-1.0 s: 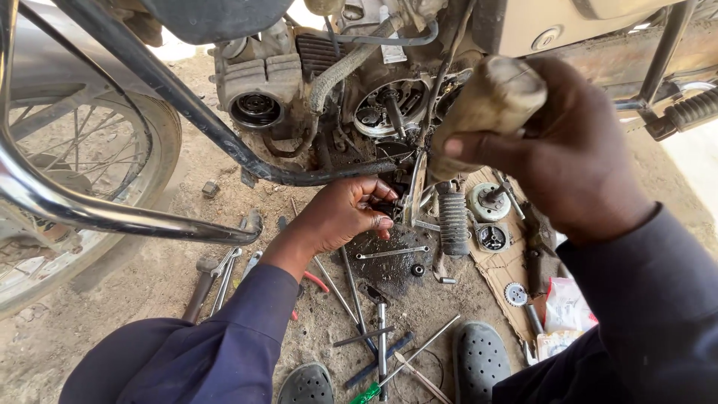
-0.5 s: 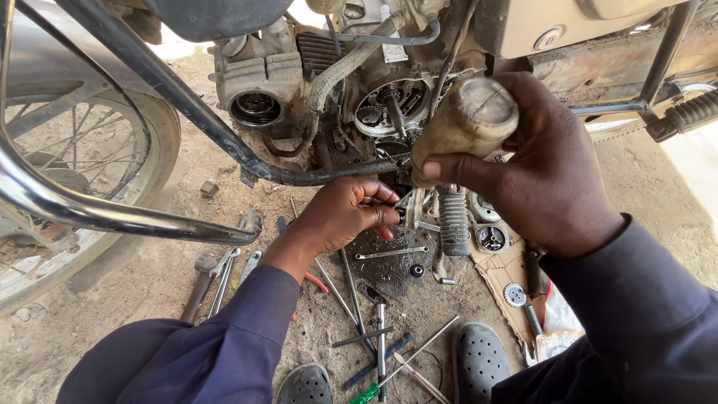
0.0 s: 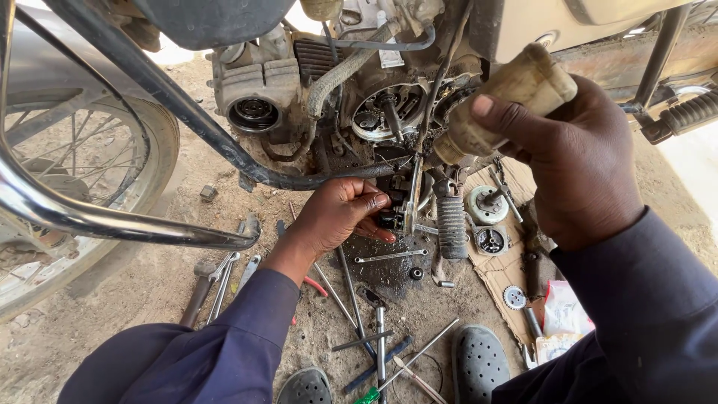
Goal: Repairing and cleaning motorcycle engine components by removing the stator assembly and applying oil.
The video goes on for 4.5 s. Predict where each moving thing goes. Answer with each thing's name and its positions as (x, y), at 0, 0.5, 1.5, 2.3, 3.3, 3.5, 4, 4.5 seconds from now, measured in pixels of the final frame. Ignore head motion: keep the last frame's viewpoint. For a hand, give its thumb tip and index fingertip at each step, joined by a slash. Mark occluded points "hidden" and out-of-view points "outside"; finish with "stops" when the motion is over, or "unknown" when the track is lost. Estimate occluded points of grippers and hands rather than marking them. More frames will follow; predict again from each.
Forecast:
tan plastic oil squeeze bottle: (505, 103) (475, 122) (494, 110) (480, 117) (568, 92) (547, 101) (512, 243) (423, 326)
round metal stator plate assembly: (408, 198) (401, 191) (393, 185) (388, 186) (395, 219) (391, 214) (381, 212) (374, 198)
left hand: (385, 197)/(384, 204) (413, 224)/(367, 176) (391, 216)/(372, 183) (392, 215)/(366, 177) (361, 205)/(373, 195) (365, 207)/(375, 196) (375, 208)/(357, 208) (368, 197)/(346, 200)
right hand: (483, 113)/(508, 80) (439, 163)/(475, 92) (443, 150)/(496, 86) (431, 163)/(473, 95) (574, 58)/(570, 70) (591, 58)/(572, 75) (519, 218)/(527, 234) (447, 312)/(470, 298)

